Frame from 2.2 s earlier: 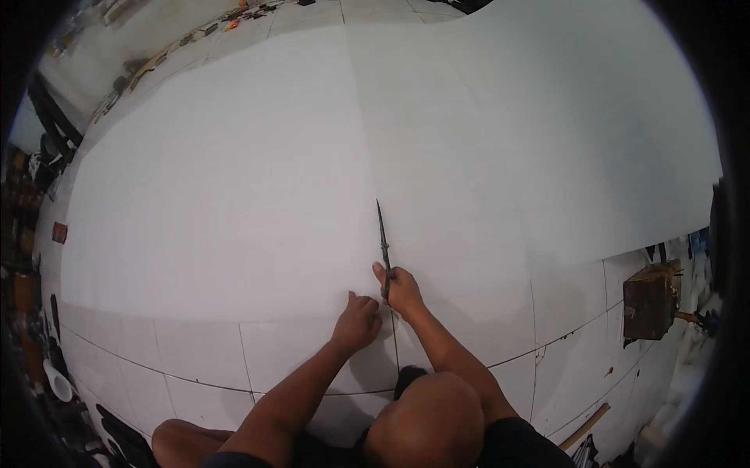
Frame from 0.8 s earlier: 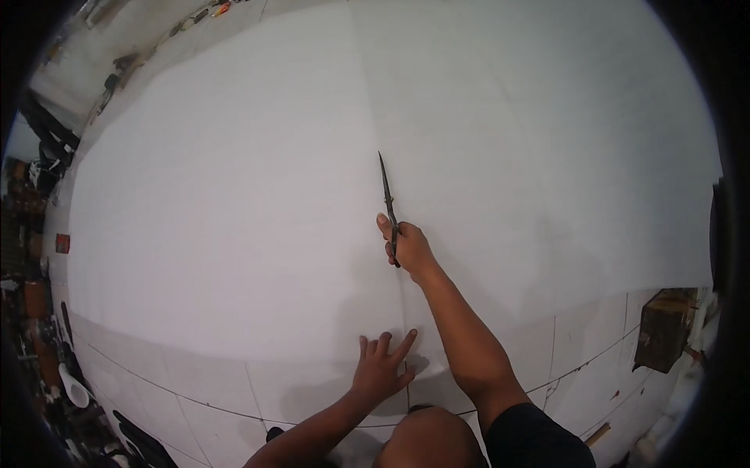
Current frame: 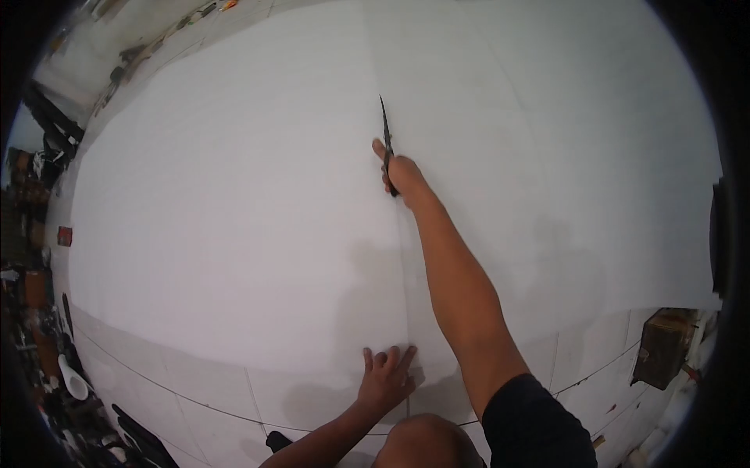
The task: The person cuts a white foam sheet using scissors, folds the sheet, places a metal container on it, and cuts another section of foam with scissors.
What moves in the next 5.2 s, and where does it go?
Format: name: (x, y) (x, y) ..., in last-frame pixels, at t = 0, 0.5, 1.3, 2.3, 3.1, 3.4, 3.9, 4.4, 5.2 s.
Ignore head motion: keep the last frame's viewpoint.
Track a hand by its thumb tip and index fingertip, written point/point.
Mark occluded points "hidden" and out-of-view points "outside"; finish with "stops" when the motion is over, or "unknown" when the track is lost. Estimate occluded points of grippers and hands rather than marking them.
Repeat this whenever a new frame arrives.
large black scissors: (388, 145) (385, 118) (375, 83) (366, 27) (366, 17) (361, 9) outside outside (401, 1)
left hand: (413, 380)/(411, 348) (415, 376)/(411, 338) (367, 169)/(348, 146) (372, 196)/(353, 168) (346, 65)/(328, 55) (346, 68)/(328, 58) (345, 73)/(327, 62) unknown
right hand: (376, 146)/(387, 179) (372, 120)/(382, 148) (372, 111)/(379, 135) (362, 49)/(372, 70) (362, 35)/(371, 55) (358, 28)/(367, 48) (353, 11)/(361, 28) outside/(360, 13) (395, 40)/(405, 40)

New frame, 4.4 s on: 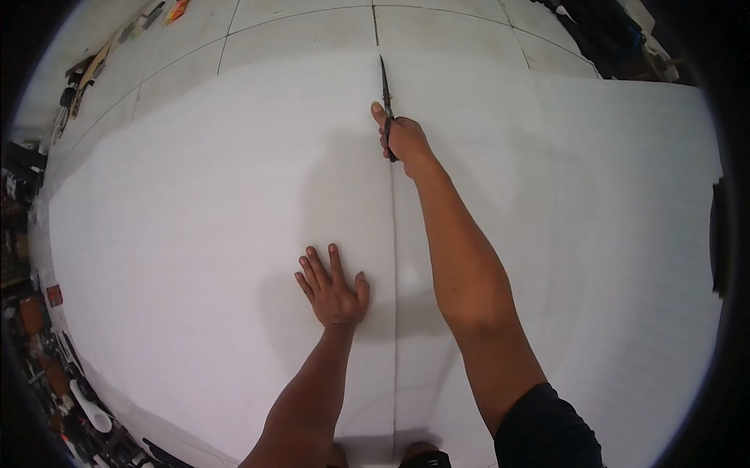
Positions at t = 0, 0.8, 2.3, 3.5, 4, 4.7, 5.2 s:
large black scissors: (388, 108) (477, 245) hidden outside stops
right hand: (374, 101)/(386, 133) (438, 290)/(452, 277) outside/(432, 462) unknown

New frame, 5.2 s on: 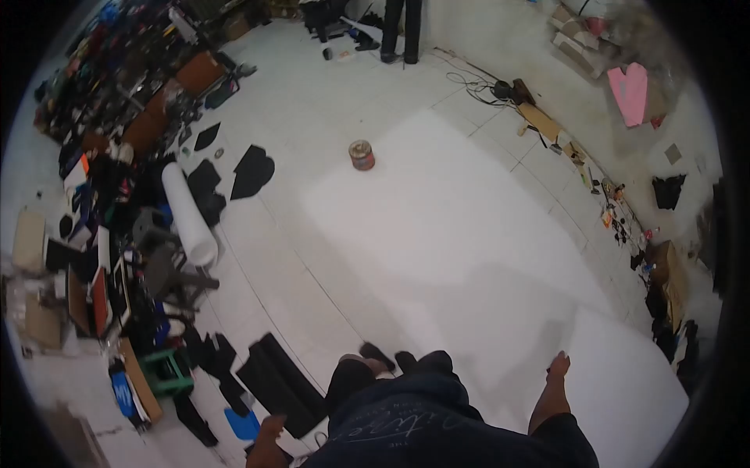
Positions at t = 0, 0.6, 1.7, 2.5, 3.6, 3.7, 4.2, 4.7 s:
red metal can: (361, 156) (361, 156) (361, 156) (361, 156) (361, 153) (362, 154) (348, 143) (346, 142)
long white foam sheet: (621, 386) (548, 269) (437, 140) (394, 157) (395, 172) (394, 172) (395, 165) (396, 161)
left hand: (285, 416)/(285, 419) (215, 170)/(214, 171) (346, 68)/(352, 70) (398, 113)/(403, 121) (391, 143)/(393, 141) stops
right hand: (563, 349)/(561, 352) (449, 234)/(458, 245) (319, 114)/(323, 119) (323, 177)/(327, 178) (359, 141)/(359, 148) (361, 143)/(360, 148) (348, 135)/(346, 138) (345, 135)/(343, 136)

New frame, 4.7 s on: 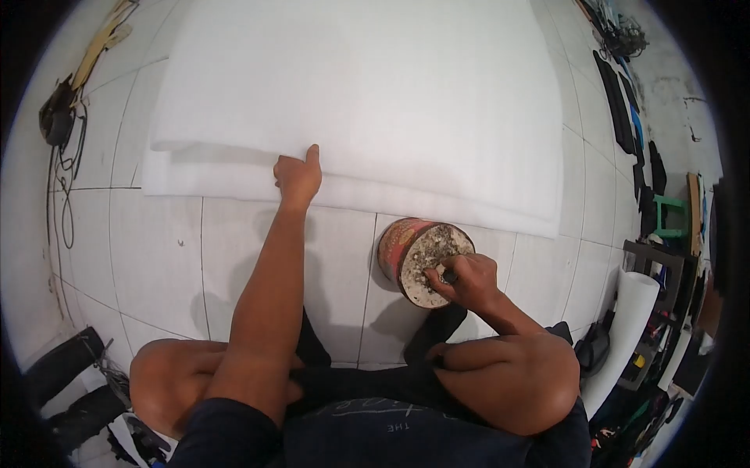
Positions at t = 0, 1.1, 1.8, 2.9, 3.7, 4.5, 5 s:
red metal can: (425, 261) (426, 263) (426, 263) (426, 263) (426, 263) (432, 265) (463, 178)
long white foam sheet: (363, 88) (488, 73) (434, 115) (417, 108) (445, 39) outside outside
left hand: (317, 146)/(299, 161) (343, 177)/(314, 165) (194, 138)/(160, 143) (365, 217)/(378, 179) (371, 216)/(377, 180) stops
right hand: (430, 272)/(449, 269) (556, 216)/(565, 225) (553, 217)/(560, 225) (557, 226)/(560, 228) (554, 217)/(562, 222) (454, 273)/(468, 265) (477, 169)/(493, 170)

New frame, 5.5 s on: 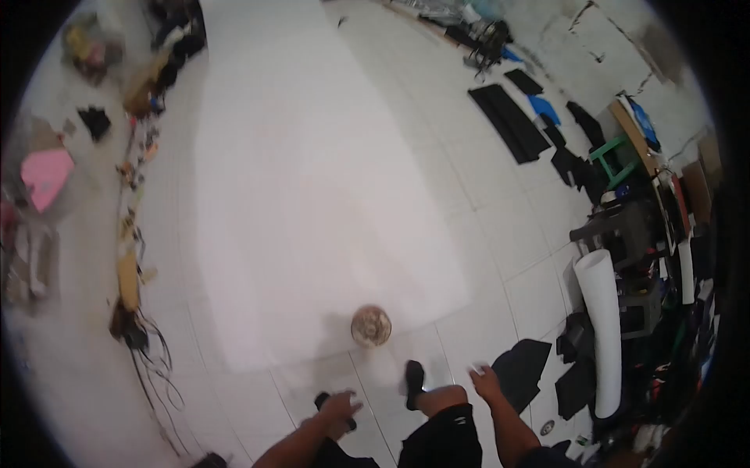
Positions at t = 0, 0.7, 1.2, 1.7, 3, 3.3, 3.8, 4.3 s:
long white foam sheet: (316, 193) (316, 193) (316, 193) (316, 193) (316, 193) (316, 193) (312, 23) (308, 30)
left hand: (362, 406)/(353, 395) (563, 227)/(540, 223) (445, 136)/(426, 148) (428, 21)/(418, 28) outside (344, 16)/(347, 20) (339, 40)/(341, 42) (337, 40)/(338, 42)
right hand: (470, 371)/(478, 366) (623, 253)/(622, 255) (581, 156)/(583, 163) (539, 75)/(543, 79) outside outside outside/(313, 0) (309, 13)/(309, 12)

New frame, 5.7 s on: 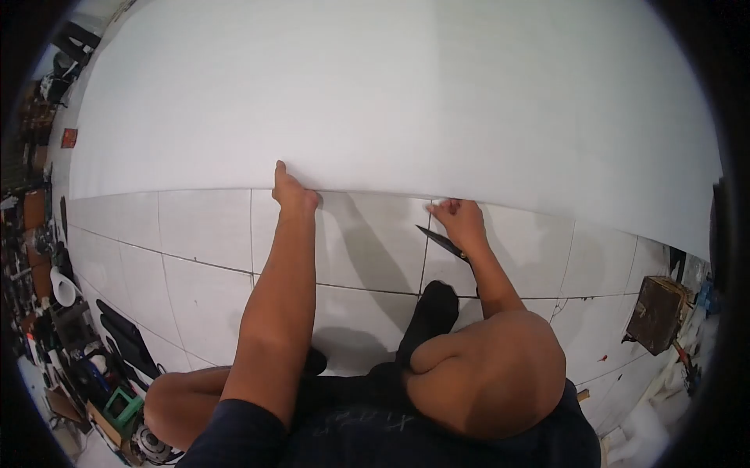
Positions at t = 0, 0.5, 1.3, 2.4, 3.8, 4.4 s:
large black scissors: (445, 243) (445, 243) (468, 254) (439, 255) (433, 185) (438, 134)
long white foam sheet: (393, 99) (434, 99) (483, 32) stops
left hand: (278, 161)/(288, 162) (280, 167)/(290, 166) (400, 197)/(411, 179) (420, 198)/(426, 181) (417, 198)/(419, 189) (415, 197)/(415, 190)
right hand: (436, 207)/(446, 199) (433, 204)/(431, 185) (490, 279)/(498, 263) (436, 285)/(434, 290) (426, 203)/(432, 224) (431, 140)/(436, 170)

